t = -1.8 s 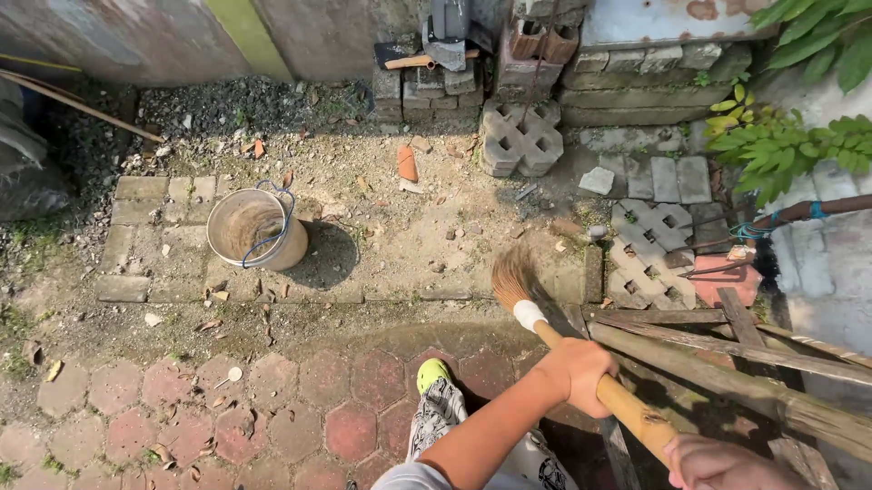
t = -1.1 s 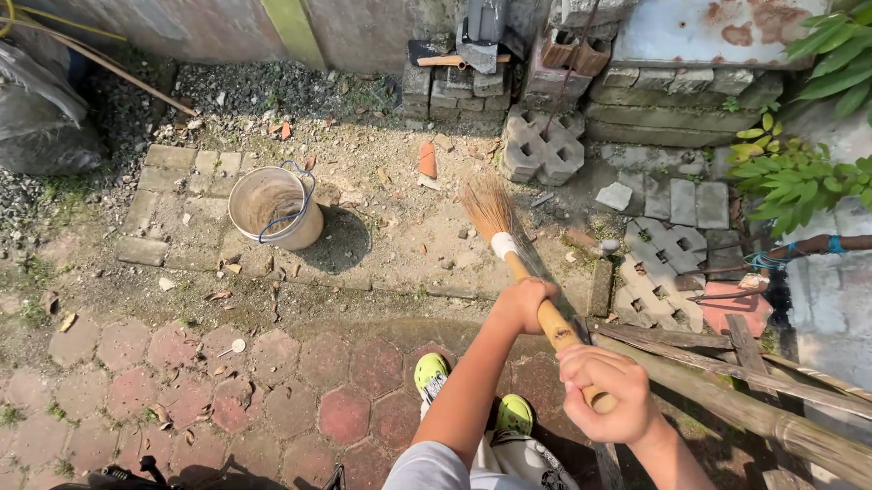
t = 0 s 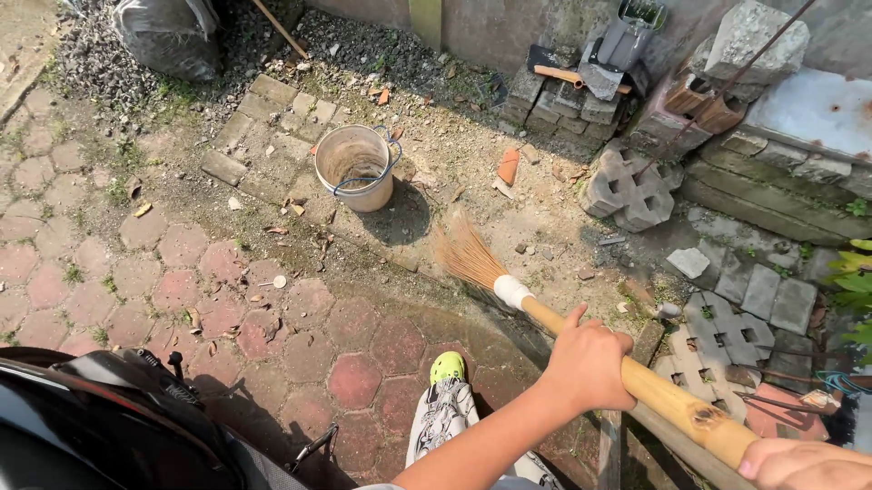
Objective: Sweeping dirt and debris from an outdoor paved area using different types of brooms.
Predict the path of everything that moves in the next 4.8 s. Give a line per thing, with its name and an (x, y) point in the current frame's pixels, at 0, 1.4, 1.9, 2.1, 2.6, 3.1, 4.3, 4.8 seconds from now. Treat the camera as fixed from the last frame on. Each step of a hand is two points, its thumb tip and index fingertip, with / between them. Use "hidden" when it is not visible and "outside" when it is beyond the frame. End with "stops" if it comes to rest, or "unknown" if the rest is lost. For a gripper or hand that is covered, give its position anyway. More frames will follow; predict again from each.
stick broom with wooden handle: (537, 310) (416, 304) (360, 315) (465, 284) (617, 222) (657, 197) (684, 179) (660, 179)
left hand: (618, 386)/(611, 363) (478, 362)/(475, 343) (439, 356)/(435, 339) (528, 362)/(530, 336) (661, 291)/(676, 275) (738, 251)/(745, 237) (717, 236)/(724, 228) (707, 237)/(708, 225)
right hand: (788, 480)/outside (503, 429)/(515, 437) (527, 381)/(526, 394) (636, 435)/(641, 444) (809, 381)/(795, 390) outside (836, 253)/(830, 266) (804, 281)/(811, 287)

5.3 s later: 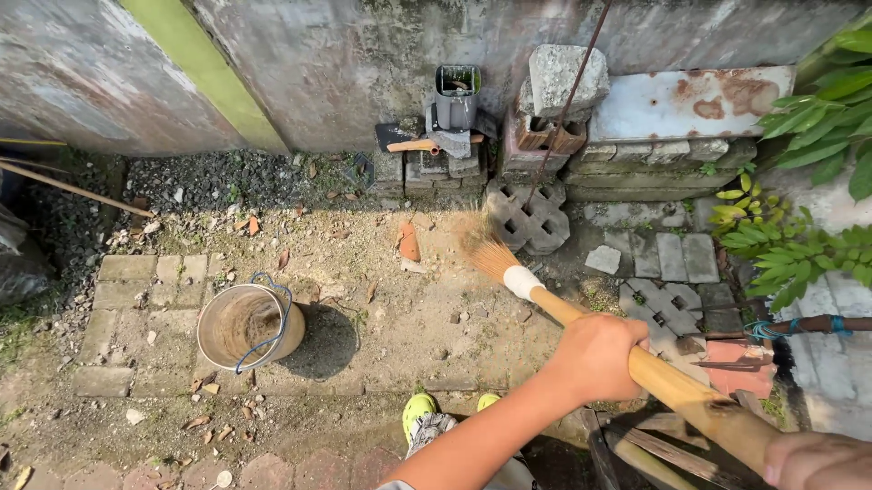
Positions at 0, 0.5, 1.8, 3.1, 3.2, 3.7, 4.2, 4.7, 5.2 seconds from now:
stick broom with wooden handle: (544, 298) (541, 308) (417, 292) (408, 255) stops
left hand: (634, 372)/(632, 353) (653, 393)/(649, 371) (491, 336)/(487, 323) (505, 219)/(509, 209) (498, 210)/(499, 200) (480, 201)/(478, 196) (478, 202)/(476, 196) (462, 238)/(455, 234) (472, 228)/(468, 225)
right hand: (812, 488)/outside outside (596, 462)/(607, 457) (497, 279)/(497, 288) (500, 225)/(503, 220) (496, 185)/(495, 177) (492, 181)/(493, 170) (493, 210)/(489, 195) (496, 178)/(494, 169)

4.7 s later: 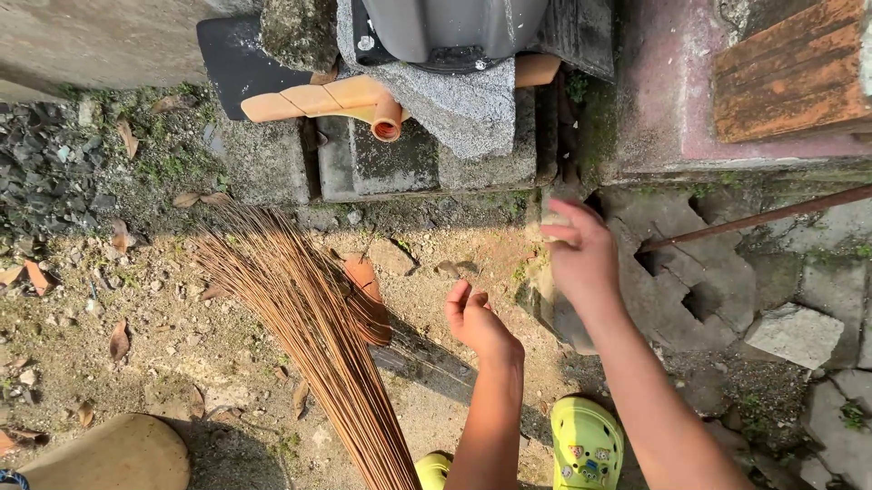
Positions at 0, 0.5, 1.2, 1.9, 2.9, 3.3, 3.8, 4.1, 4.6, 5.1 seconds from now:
stick broom with wooden handle: (347, 381) (347, 381) (347, 381) (347, 381) outside outside hidden outside hidden hidden
left hand: (481, 293)/(466, 281) (505, 279)/(495, 270) (501, 289)/(493, 277) (494, 298)/(488, 282) outside outside outside outside outside outside
right hand: (560, 248)/(552, 201) (568, 140)/(563, 106) (521, 252)/(513, 201) (552, 249)/(562, 205) outside outside unknown

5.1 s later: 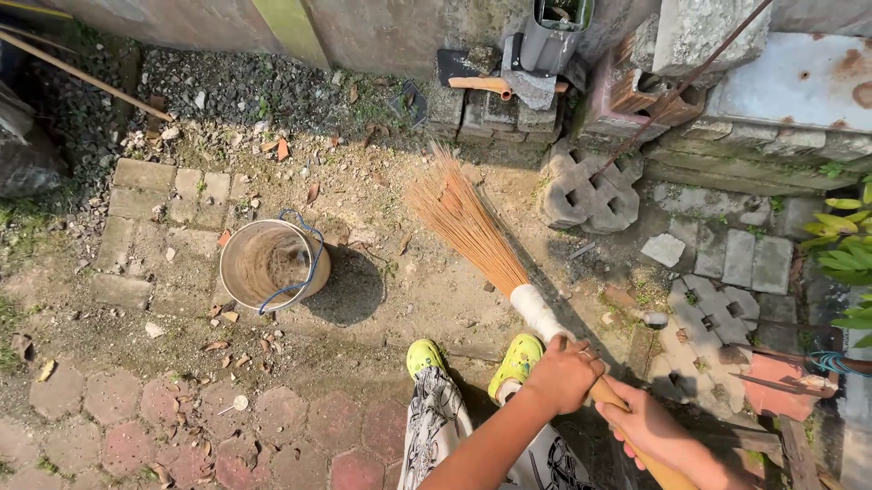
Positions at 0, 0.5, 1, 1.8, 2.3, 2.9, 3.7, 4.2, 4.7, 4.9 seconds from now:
stick broom with wooden handle: (538, 314) (447, 299) (387, 334) (403, 244) (454, 204) (408, 183) (396, 142) (384, 149) (358, 145) (370, 129)
left hand: (581, 391)/(593, 372) (504, 354)/(507, 338) (446, 385)/(446, 374) (471, 305)/(471, 271) (517, 246)/(516, 235) (464, 226)/(462, 220) (474, 205)/(473, 194) (467, 224)/(466, 208) (417, 187)/(417, 172) (440, 184)/(444, 167)
right hand: (599, 404)/(594, 381) (505, 371)/(501, 362) (449, 395)/(454, 400) (476, 321)/(466, 300) (529, 272)/(519, 262) (476, 243)/(471, 237) (476, 216)/(477, 213) (464, 235)/(465, 229) (435, 208)/(429, 198) (459, 210)/(455, 185)

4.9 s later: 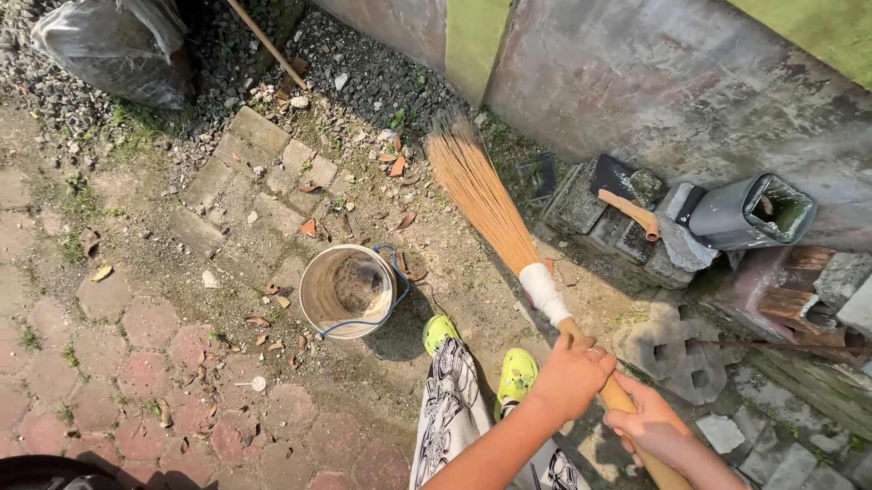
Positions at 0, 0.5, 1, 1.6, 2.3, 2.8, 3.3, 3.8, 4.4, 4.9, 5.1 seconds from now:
stick broom with wooden handle: (548, 297) (533, 291) (475, 282) (497, 248) (486, 267) (494, 210) (500, 210) (455, 178) (371, 193) (330, 234) (396, 201)
left hand: (591, 380)/(603, 365) (573, 359)/(594, 336) (501, 336)/(511, 303) (528, 316)/(538, 271) (551, 299)/(553, 284) (548, 257)/(543, 227) (542, 264)/(538, 223) (489, 244)/(481, 201) (438, 217)/(441, 206) (413, 248)/(413, 244) (468, 226)/(464, 224)
right hand: (600, 417)/(596, 372) (610, 394)/(604, 339) (529, 372)/(524, 325) (560, 322)/(550, 279) (582, 330)/(553, 309) (555, 258)/(541, 247) (538, 249)/(528, 241) (499, 230)/(485, 208) (475, 254)/(469, 223) (442, 284)/(413, 259) (492, 271)/(470, 256)

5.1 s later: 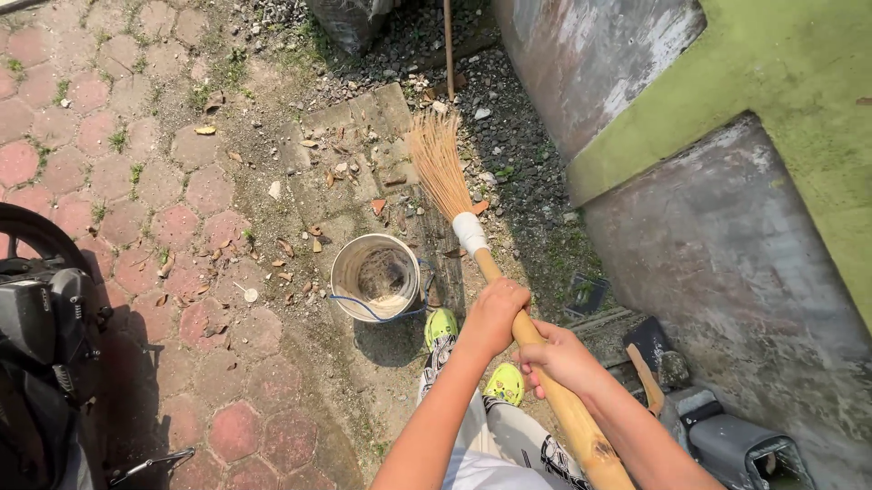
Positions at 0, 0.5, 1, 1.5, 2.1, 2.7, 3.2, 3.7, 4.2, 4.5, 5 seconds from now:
stick broom with wooden handle: (481, 253) (483, 337) (445, 357) (423, 321) (428, 275) (508, 178) (489, 137) (404, 106) (357, 104) (435, 39) (427, 46)
left hand: (522, 311)/(520, 308) (513, 383)/(509, 378) (481, 405)/(479, 399) (450, 362)/(448, 356) (477, 305)/(473, 300) (547, 212)/(544, 212) (541, 175)/(536, 174) (465, 128)/(462, 128) (413, 129)/(411, 126) (486, 68)/(486, 61) (492, 77)/(491, 63)
right hand: (518, 359)/(507, 334) (495, 422)/(499, 420) (467, 426)/(473, 432) (430, 388)/(437, 383) (476, 335)/(479, 332) (545, 243)/(543, 238) (547, 211)/(530, 193) (476, 142)/(469, 140) (425, 138)/(409, 137) (499, 84)/(487, 84) (520, 81)/(494, 75)

